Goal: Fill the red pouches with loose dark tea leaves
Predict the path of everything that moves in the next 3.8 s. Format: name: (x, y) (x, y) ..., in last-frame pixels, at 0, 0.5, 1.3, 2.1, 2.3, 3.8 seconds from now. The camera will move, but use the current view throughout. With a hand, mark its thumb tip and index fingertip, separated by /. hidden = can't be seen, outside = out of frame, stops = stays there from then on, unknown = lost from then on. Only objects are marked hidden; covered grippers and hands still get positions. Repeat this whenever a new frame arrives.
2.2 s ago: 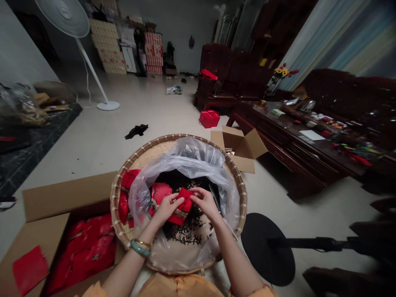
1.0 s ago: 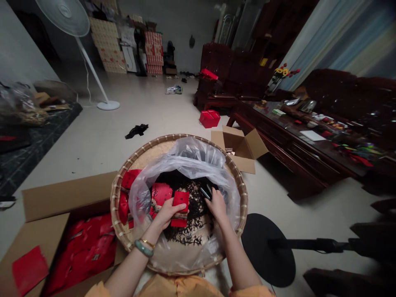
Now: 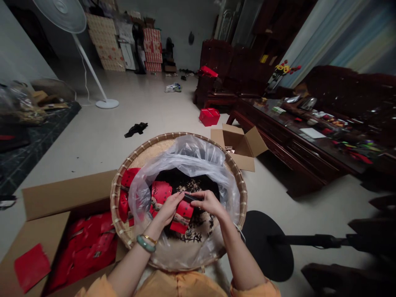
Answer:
red tea pouch: (182, 217) (180, 219) (179, 219) (179, 215) (179, 212) (182, 201)
black handheld heat sealer: (194, 200) (192, 201) (192, 201) (192, 198) (192, 195) (201, 196)
left hand: (185, 193)/(189, 194) (184, 194)/(187, 196) (183, 194)/(186, 196) (184, 191)/(186, 193) (187, 195)/(188, 193) (186, 201)/(185, 195)
right hand: (190, 204)/(188, 195) (189, 204)/(186, 197) (188, 205)/(185, 197) (188, 202)/(186, 195) (190, 199)/(188, 192) (201, 200)/(204, 189)

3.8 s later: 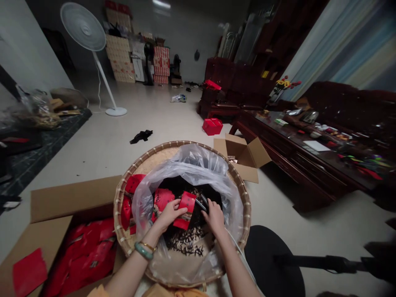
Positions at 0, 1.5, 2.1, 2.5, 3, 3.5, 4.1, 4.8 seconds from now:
red tea pouch: (185, 210) (181, 220) (182, 224) (186, 220) (184, 222) hidden hidden hidden
black handheld heat sealer: (204, 205) (195, 207) (204, 202) (200, 203) (197, 207) (206, 211) stops
left hand: (189, 210)/(188, 204) (188, 199)/(188, 199) (187, 205)/(185, 196) (190, 206)/(188, 196) (183, 204)/(185, 195) unknown
right hand: (204, 210)/(207, 198) (191, 211)/(190, 203) (201, 206)/(204, 198) (192, 206)/(192, 210) (193, 210)/(194, 214) (165, 210)/(162, 196) (189, 217)/(187, 214) (180, 217)/(179, 205)

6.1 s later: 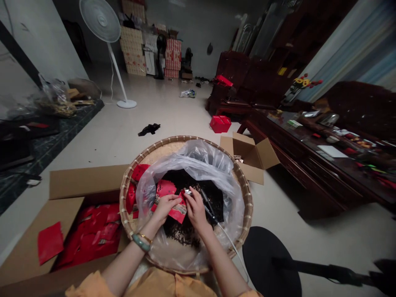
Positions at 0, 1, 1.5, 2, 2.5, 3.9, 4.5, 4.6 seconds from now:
red tea pouch: (178, 210) (184, 201) (184, 204) (176, 193) (171, 192) stops
left hand: (183, 200)/(182, 199) (183, 207)/(186, 191) (182, 211)/(189, 196) (179, 199)/(176, 186) (176, 195)/(171, 182) (175, 192)/(169, 181) stops
right hand: (189, 201)/(184, 193) (191, 197)/(184, 199) (191, 197)/(181, 200) (198, 217)/(200, 200) (184, 206)/(185, 192) (184, 202)/(189, 184) (176, 205)/(183, 184) (173, 207)/(180, 185)

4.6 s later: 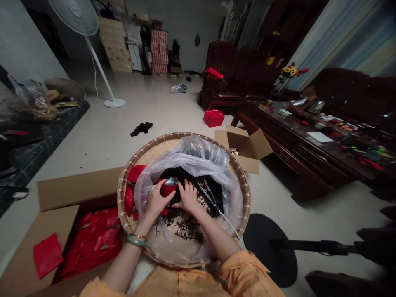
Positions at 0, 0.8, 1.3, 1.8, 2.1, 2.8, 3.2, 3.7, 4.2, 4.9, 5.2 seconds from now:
red tea pouch: (168, 190) (170, 190) (175, 193) (182, 195) (181, 195) (178, 195) (180, 197) (181, 204) (178, 213) (183, 203) (183, 203)
handful of dark tea leaves: (189, 193) (193, 193) (198, 189) (194, 184) (190, 186) (179, 190) (182, 188) hidden hidden hidden hidden
left hand: (173, 191)/(166, 180) (175, 192)/(168, 181) (179, 197)/(175, 186) (185, 200)/(183, 186) (185, 199)/(181, 186) (183, 195)/(175, 182) (183, 199)/(179, 184) (187, 208)/(184, 203) (184, 196)/(183, 199) (183, 206)/(187, 200) (184, 207)/(186, 201)
right hand: (173, 205)/(178, 182) (199, 184)/(192, 185) (202, 181)/(198, 181) (205, 175)/(198, 174) (197, 180)/(192, 177) (194, 185)/(189, 183) (187, 198)/(184, 197) (186, 204)/(188, 205) (185, 206)/(193, 210) (190, 206)/(191, 204) (188, 206)/(191, 203)

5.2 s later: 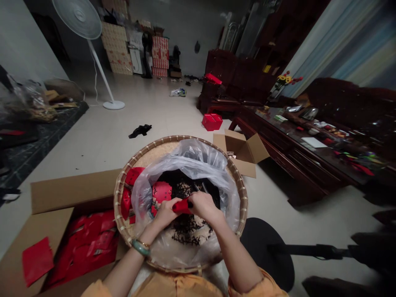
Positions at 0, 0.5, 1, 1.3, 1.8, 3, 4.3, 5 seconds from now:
red tea pouch: (181, 206) (177, 205) (175, 205) (176, 205) (177, 203) (180, 211) (179, 215) (180, 218)
black handheld heat sealer: (211, 205) (211, 205) (211, 205) (211, 205) (211, 205) (211, 205) (211, 205) (191, 198)
left hand: (182, 210)/(183, 204) (182, 210)/(181, 202) (179, 207)/(179, 199) (180, 208)/(180, 201) (185, 207)/(181, 200) (185, 203)/(183, 203) (187, 212)/(187, 209) (183, 191)/(184, 198)
right hand: (186, 209)/(189, 206) (193, 204)/(192, 204) (187, 205)/(184, 202) (186, 203)/(184, 203) (187, 201)/(187, 184) (182, 199)/(184, 201) (200, 203)/(199, 194) (190, 204)/(187, 198)

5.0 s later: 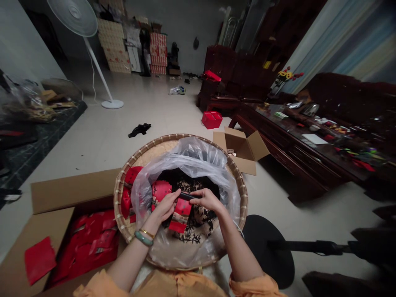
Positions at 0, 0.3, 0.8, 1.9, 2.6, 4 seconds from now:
red tea pouch: (180, 216) (180, 217) (180, 215) hidden (175, 205) (183, 211)
black handheld heat sealer: (190, 197) (189, 195) (188, 193) (186, 192) (201, 195) (194, 195)
right hand: (189, 203)/(187, 197) (183, 195)/(187, 197) (180, 193)/(186, 195) (186, 192)/(190, 194) (198, 197)/(204, 196) (195, 199)/(194, 195)

